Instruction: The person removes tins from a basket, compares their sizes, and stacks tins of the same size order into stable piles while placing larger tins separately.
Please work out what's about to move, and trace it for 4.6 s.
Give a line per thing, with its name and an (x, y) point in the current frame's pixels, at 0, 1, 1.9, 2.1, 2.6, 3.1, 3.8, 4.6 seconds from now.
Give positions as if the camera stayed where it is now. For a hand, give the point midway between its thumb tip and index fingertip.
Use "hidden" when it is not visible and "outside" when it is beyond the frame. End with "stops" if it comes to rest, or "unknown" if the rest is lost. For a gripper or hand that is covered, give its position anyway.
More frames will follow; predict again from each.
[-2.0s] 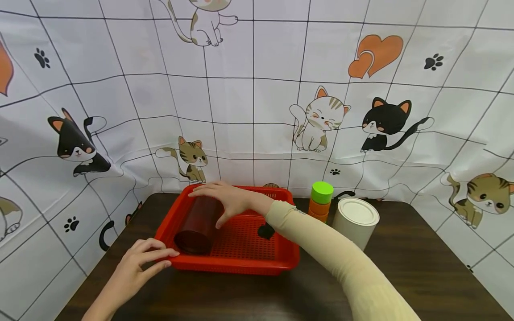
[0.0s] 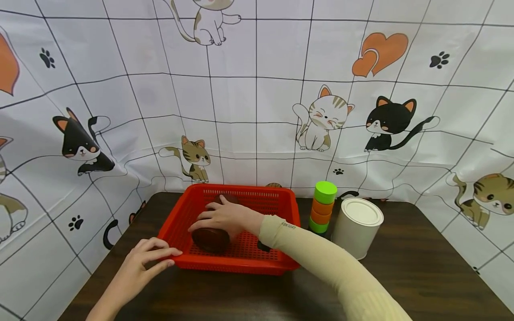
dark brown tin: (214, 230) (216, 228) (231, 190) (241, 178) (275, 144) (330, 134) (410, 156) (414, 196)
right hand: (206, 237) (209, 230) (227, 183) (238, 168) (276, 134) (334, 121) (416, 144) (420, 184)

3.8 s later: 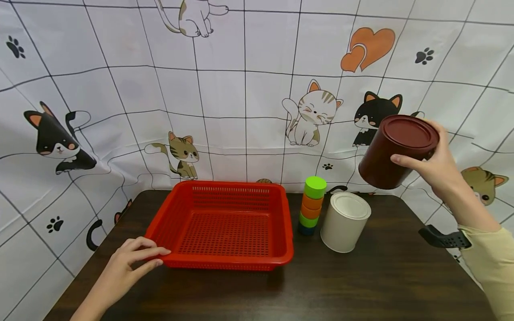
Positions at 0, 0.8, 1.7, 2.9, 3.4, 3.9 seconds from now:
dark brown tin: (397, 152) (400, 190) (392, 216) (386, 224) stops
right hand: (402, 140) (405, 179) (397, 203) (391, 211) stops

